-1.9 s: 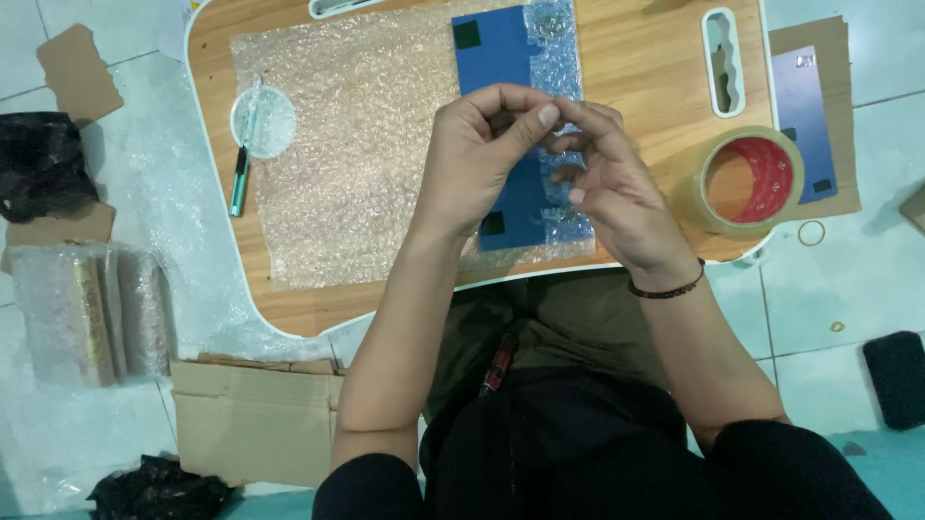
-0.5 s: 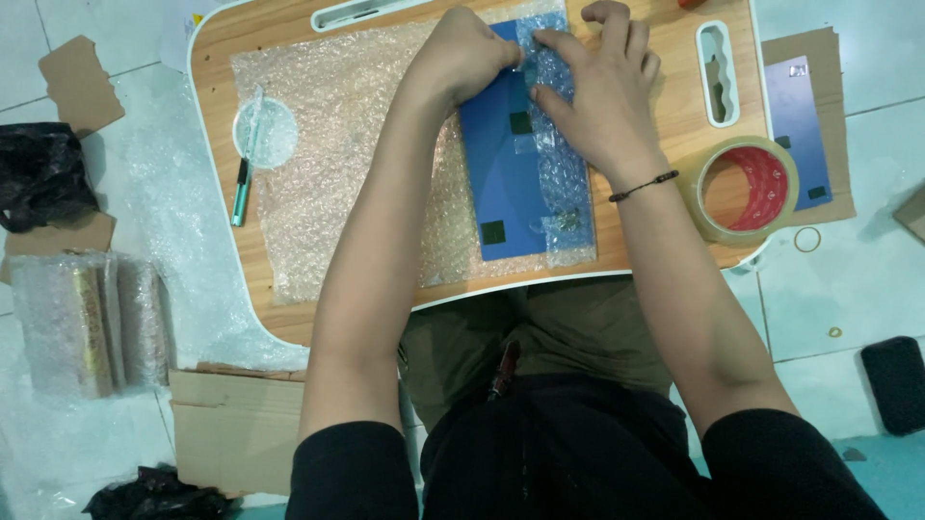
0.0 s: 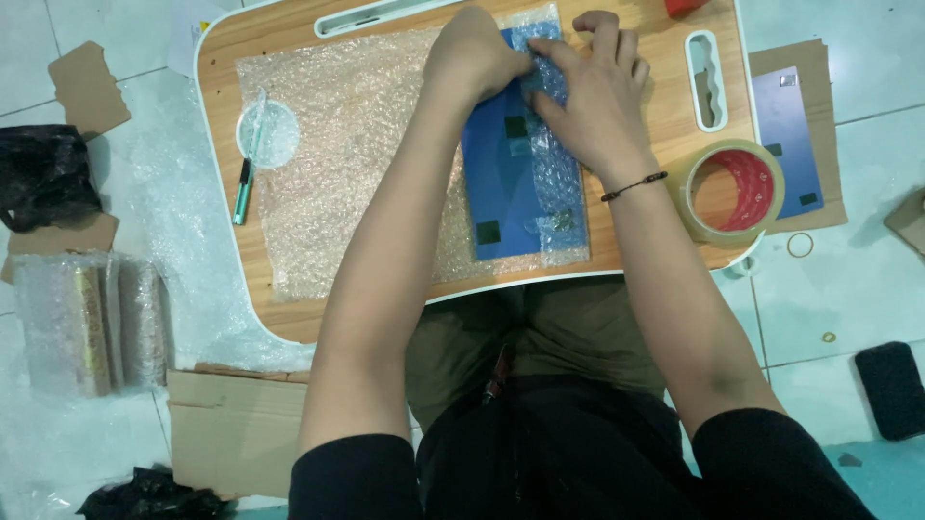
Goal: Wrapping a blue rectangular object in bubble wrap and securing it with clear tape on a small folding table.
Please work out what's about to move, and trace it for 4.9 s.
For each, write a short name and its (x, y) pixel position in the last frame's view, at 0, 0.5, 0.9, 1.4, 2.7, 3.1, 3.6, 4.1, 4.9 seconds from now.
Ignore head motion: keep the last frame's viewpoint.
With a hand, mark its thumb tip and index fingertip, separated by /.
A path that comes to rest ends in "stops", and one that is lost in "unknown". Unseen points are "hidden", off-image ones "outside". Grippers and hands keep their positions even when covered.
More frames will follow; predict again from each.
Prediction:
blue rectangular board: (517, 152) (517, 152) (517, 152) (517, 152) (491, 158) (496, 154) (500, 157) (491, 203) (489, 200)
bubble wrap sheet: (387, 156) (387, 156) (387, 156) (422, 156) (545, 122) (550, 121) (558, 141) (492, 154) (477, 154)
left hand: (524, 67)/(493, 60) (510, 78)/(476, 63) (487, 71)/(480, 70) (309, 248)/(249, 248) (666, 189)/(650, 138) (677, 176)/(662, 169) (433, 94)/(418, 13) (398, 214)/(346, 175) (491, 258)/(488, 200)
right hand: (538, 96)/(536, 44) (538, 99)/(538, 47) (543, 97)/(548, 35) (557, 117)/(559, 59) (660, 160)/(658, 117) (654, 239)/(674, 155) (645, 214)/(716, 157) (612, 121)/(633, 42) (494, 268)/(488, 199)

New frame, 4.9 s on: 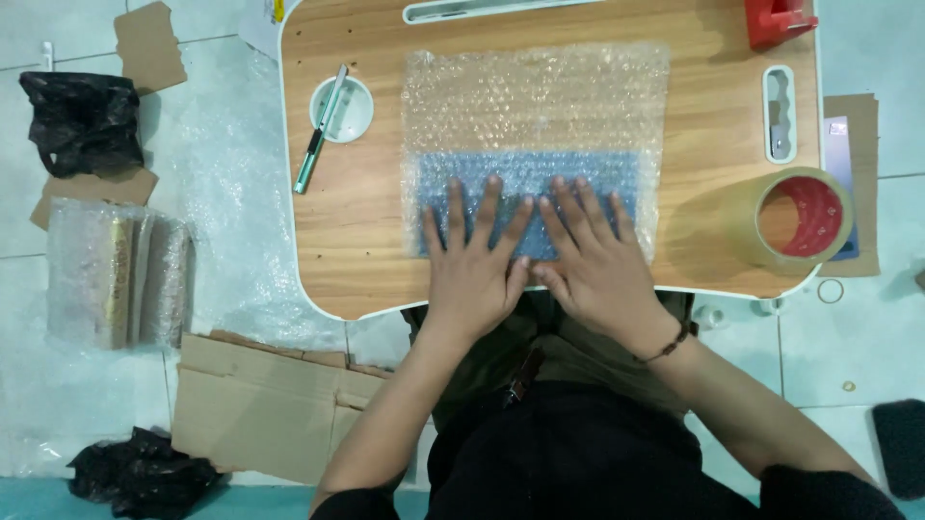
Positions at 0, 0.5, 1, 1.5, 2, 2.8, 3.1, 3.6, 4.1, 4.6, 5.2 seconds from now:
blue rectangular board: (526, 202) (531, 189) (528, 186) (528, 194) (531, 198) (546, 210) (542, 214) (539, 216) (542, 218) (535, 215) (543, 211)
bubble wrap sheet: (532, 153) (531, 140) (526, 137) (528, 142) (525, 156) (546, 207) (542, 214) (539, 216) (541, 217) (535, 215) (543, 210)
left hand: (527, 258)/(533, 200) (513, 212)/(505, 144) (493, 191)/(473, 130) (483, 234)/(463, 152) (482, 246)/(460, 156) (453, 241)/(460, 230) (469, 276)/(490, 219) (477, 228)/(463, 213) (470, 209)/(464, 179) (472, 199)/(468, 198) (532, 242)/(516, 182)
right hand: (533, 267)/(537, 198) (544, 218)/(551, 154) (556, 205)/(576, 134) (567, 241)/(583, 140) (572, 241)/(579, 129) (634, 230)/(635, 217) (609, 247)/(592, 220) (596, 226)/(613, 203) (600, 193)/(593, 158) (602, 180)/(597, 184) (570, 235)/(585, 171)

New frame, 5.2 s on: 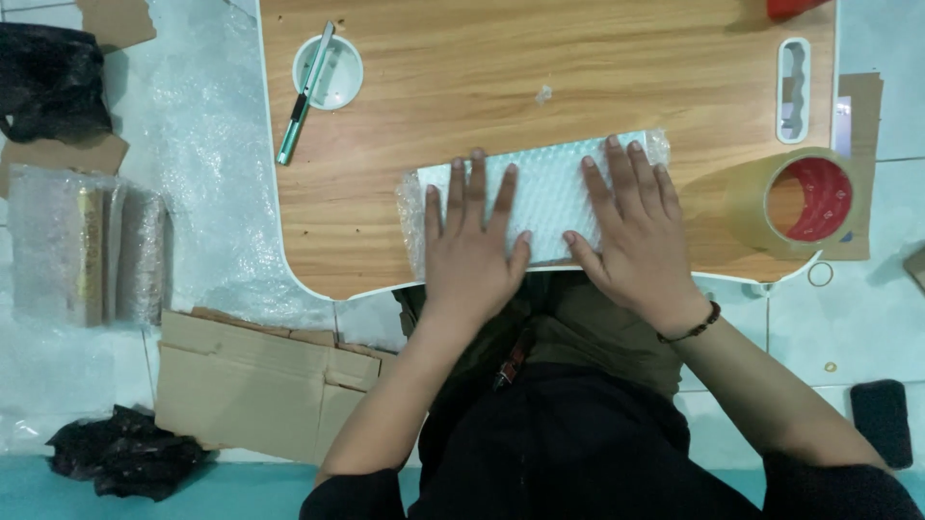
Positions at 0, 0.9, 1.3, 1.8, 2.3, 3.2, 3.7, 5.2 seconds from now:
blue rectangular board: (541, 202) (539, 198) (528, 178) (538, 139) (537, 142) (545, 137) stops
bubble wrap sheet: (541, 202) (539, 198) (528, 178) (538, 139) (537, 142) (545, 137) stops
left hand: (526, 234)/(511, 170) (469, 165)/(449, 130) (556, 223)/(521, 175) (506, 191)/(542, 148) (508, 219)/(520, 160) (527, 217)/(500, 155) (508, 210)/(476, 159) (506, 210)/(487, 167)
right hand: (567, 229)/(585, 160) (603, 192)/(612, 142) (581, 262)/(607, 204) (579, 206)/(557, 142) (572, 196)/(574, 156) (566, 228)/(589, 164) (566, 219)/(607, 162) (578, 220)/(627, 167)

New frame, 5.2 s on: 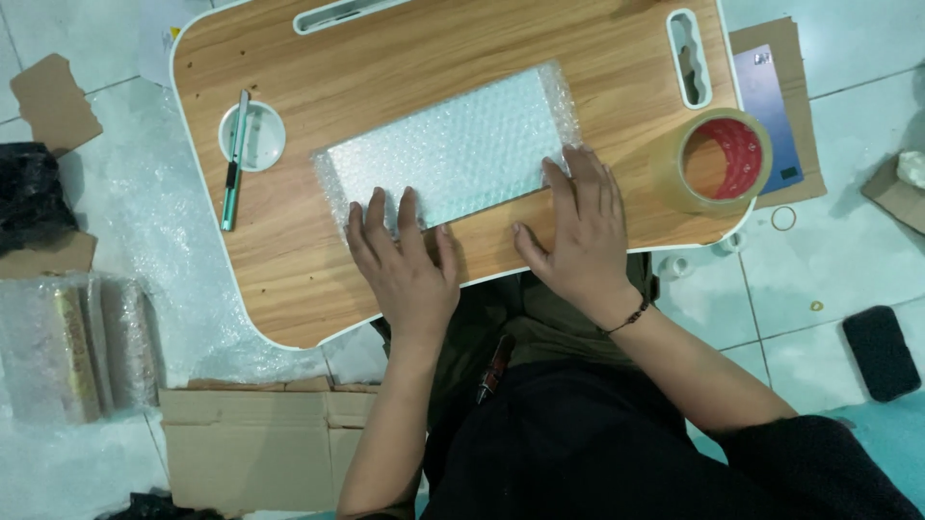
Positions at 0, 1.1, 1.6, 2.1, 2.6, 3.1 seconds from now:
left hand: (441, 226)/(412, 191) (440, 232)/(407, 196) (496, 207)/(466, 164) (645, 37)/outside (666, 5)/outside outside
right hand: (513, 221)/(544, 163) (672, 202)/(725, 125) outside outside outside outside

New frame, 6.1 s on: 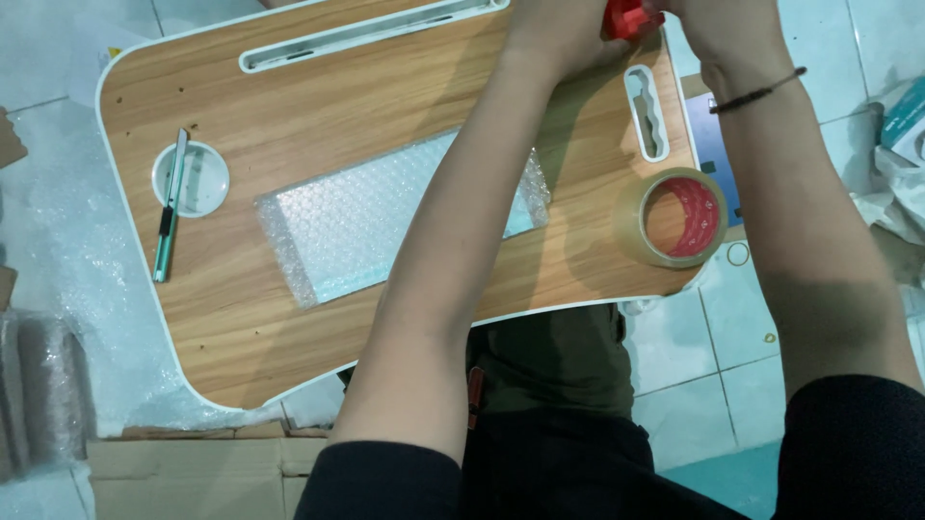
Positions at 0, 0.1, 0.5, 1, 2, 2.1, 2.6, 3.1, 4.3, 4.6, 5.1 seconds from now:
piece of clear tape: hidden hidden (649, 36) (646, 36) (679, 125) (684, 134) (619, 217) (543, 217) (534, 216) (515, 201) (530, 227)
right hand: (671, 0)/outside (664, 7)/outside (663, 37)/outside (661, 32)/outside (732, 95)/outside (738, 103)/outside (657, 207)/(803, 116) (572, 219)/(644, 119) (559, 205)/(630, 98) (578, 210)/(653, 125) (544, 236)/(572, 306)

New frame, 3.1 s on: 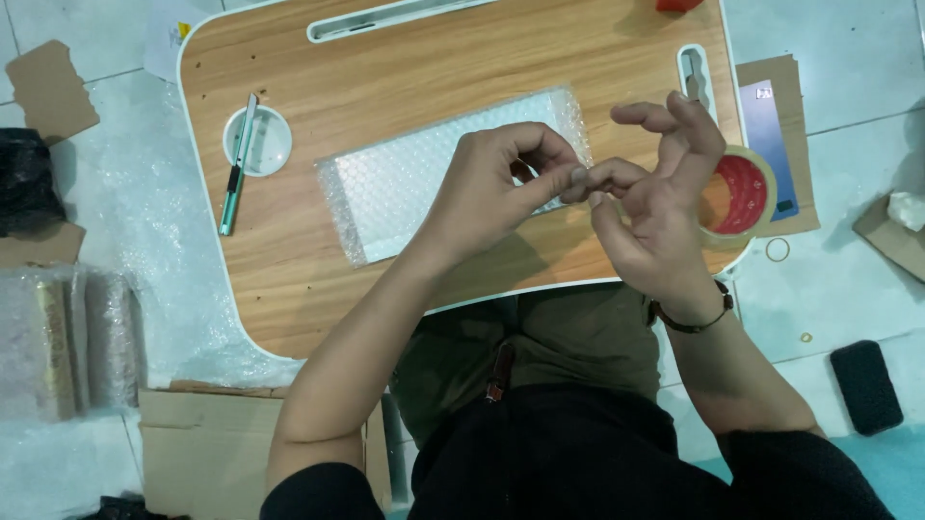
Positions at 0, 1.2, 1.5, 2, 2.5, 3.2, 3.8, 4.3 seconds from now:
piece of clear tape: (578, 188) (569, 192) (553, 174) (564, 201) (586, 183) (553, 194) stops
left hand: (582, 178)/(574, 178) (555, 181)/(555, 183) (544, 172)/(548, 175) (553, 193)/(554, 206) (517, 235)/(525, 170) (514, 224)/(519, 197) (516, 221)/(518, 198) (519, 216)/(518, 197)
right hand: (604, 196)/(678, 96) (593, 186)/(667, 84) (611, 191)/(687, 105) (576, 216)/(598, 270) (597, 184)/(649, 185) (564, 186)/(548, 186) (559, 194)/(534, 192) (561, 203)/(540, 210)

